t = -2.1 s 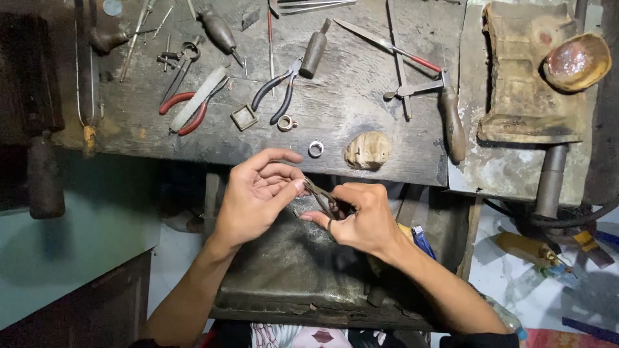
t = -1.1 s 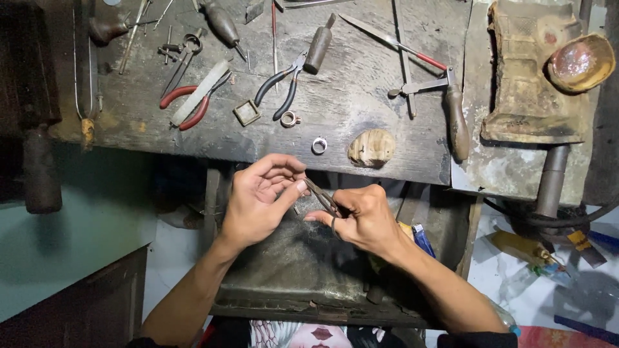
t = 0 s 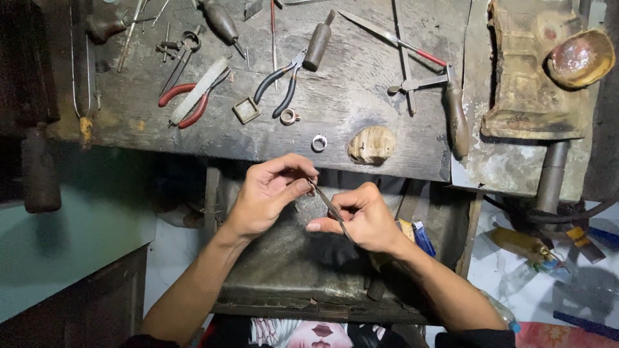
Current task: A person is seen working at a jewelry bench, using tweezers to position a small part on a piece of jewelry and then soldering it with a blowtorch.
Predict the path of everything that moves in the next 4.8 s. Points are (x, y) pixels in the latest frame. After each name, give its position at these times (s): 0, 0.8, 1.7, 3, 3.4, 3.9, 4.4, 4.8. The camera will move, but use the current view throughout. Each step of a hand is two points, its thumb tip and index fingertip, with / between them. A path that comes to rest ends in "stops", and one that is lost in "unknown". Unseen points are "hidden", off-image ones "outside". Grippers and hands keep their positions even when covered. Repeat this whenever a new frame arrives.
small metal scissors: (330, 206) (333, 212) (331, 205) (310, 174) (332, 191) (351, 222) (348, 222) (400, 187)
left hand: (309, 181)/(314, 171) (317, 184)/(324, 187) (312, 178)/(320, 183) (285, 148)/(289, 142) (288, 146)/(290, 142) (277, 140)/(289, 133) (275, 141)/(272, 120) (308, 211)/(313, 198)
right hand: (312, 226)/(343, 228) (312, 230)/(348, 232) (314, 228)/(347, 229) (289, 177)/(315, 200) (310, 205)/(338, 221) (332, 232)/(357, 240) (332, 240)/(354, 232) (377, 199)/(401, 172)

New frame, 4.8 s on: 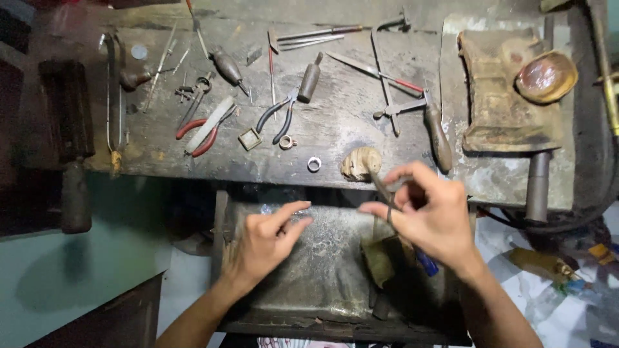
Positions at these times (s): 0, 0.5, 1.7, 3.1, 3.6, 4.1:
small metal scissors: (386, 196) (346, 86) (335, 89) stops
left hand: (306, 224)/(309, 211) (286, 228)/(285, 204) (254, 149)/(240, 119) unknown
right hand: (365, 208)/(384, 182) (329, 108)/(356, 91) (330, 238)/(333, 229) (356, 270)/(355, 264) (366, 267)/(365, 265) (360, 267)/(358, 264)

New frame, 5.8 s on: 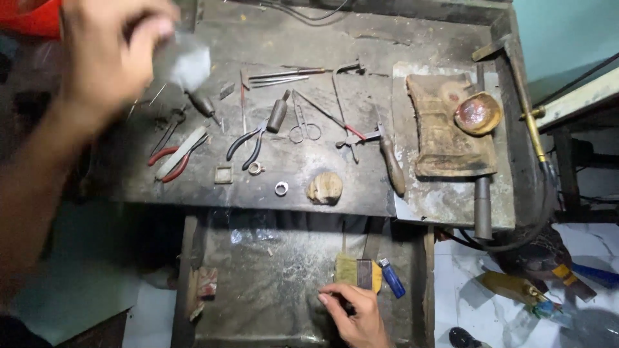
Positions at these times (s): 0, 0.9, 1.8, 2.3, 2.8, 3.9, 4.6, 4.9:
small plastic bag of white powder: (188, 64) (278, 282) (290, 268) (278, 275) (281, 267) (285, 240) (273, 249) (256, 241)
left hand: (165, 20)/(173, 22) (283, 293)/(283, 274) (293, 278)/(290, 284) (296, 287)/(297, 276) (292, 284)/(297, 284) (282, 247)/(282, 237) (280, 256)/(275, 241) (263, 244)/(261, 232)
right hand: (321, 296)/(320, 291) (283, 291)/(290, 273) (321, 260)/(327, 272) (289, 274)/(294, 267) (300, 268)/(285, 272) (293, 239)/(289, 236) (285, 243)/(282, 250) (262, 236)/(258, 230)

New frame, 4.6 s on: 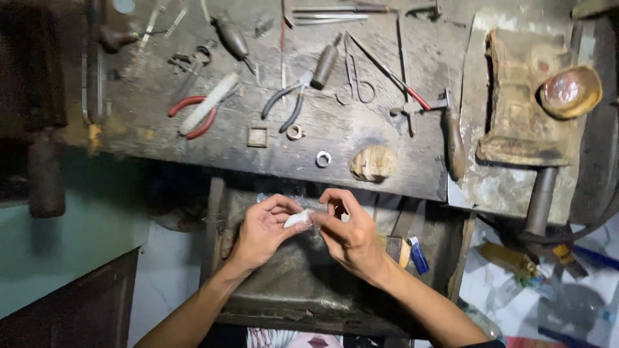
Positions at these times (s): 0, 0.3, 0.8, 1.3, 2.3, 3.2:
small plastic bag of white powder: (302, 219) (288, 211) (294, 216) (289, 217) (297, 237) (318, 251)
left hand: (307, 226)/(301, 209) (289, 212)/(287, 198) (291, 219)/(290, 204) (295, 235)/(292, 197) (297, 236)/(297, 231) (316, 253)/(315, 247)
right hand: (319, 217)/(315, 224) (299, 211)/(295, 205) (265, 136)/(262, 133) (272, 132)/(266, 130) (310, 233)/(309, 228) (338, 256)/(340, 245)

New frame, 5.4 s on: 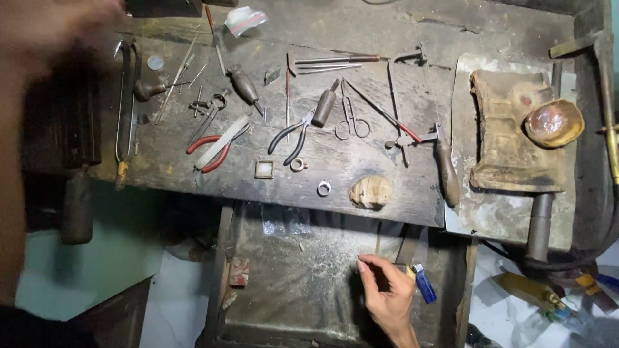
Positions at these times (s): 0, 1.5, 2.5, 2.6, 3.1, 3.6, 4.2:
right hand: (360, 264)/(360, 257) (361, 280)/(360, 271) (359, 279)/(359, 270) (359, 278)/(358, 270) (357, 279)/(357, 270) (357, 279)/(357, 269) (370, 266)/(369, 256)

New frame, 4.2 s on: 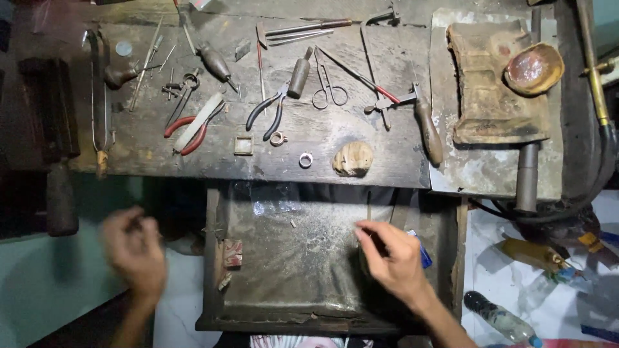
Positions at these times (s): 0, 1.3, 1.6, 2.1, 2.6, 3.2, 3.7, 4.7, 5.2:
metal tweezers: (299, 37) (286, 41) (303, 13) (394, 159) (306, 177) (287, 172) (242, 147) (237, 141) (241, 143)
silver ring: (306, 159) (306, 159) (306, 159) (307, 158) (250, 166) (246, 169) (225, 158) (228, 160) (229, 160)
left hand: (151, 223)/(145, 213) (174, 245)/(186, 227) (233, 195)/(228, 178) (316, 168)/(304, 142) (252, 175)/(221, 163) (244, 176)/(211, 167) (228, 162)/(198, 161) (236, 163)/(210, 161) (237, 163)/(211, 161)
right hand: (358, 235)/(357, 225) (309, 25)/(312, 31) (337, 19)/(329, 15) (401, 173)/(408, 166) (317, 187)/(318, 183) (303, 178)/(301, 177) (260, 155)/(260, 153) (255, 144)/(262, 147) (260, 150)/(268, 150)

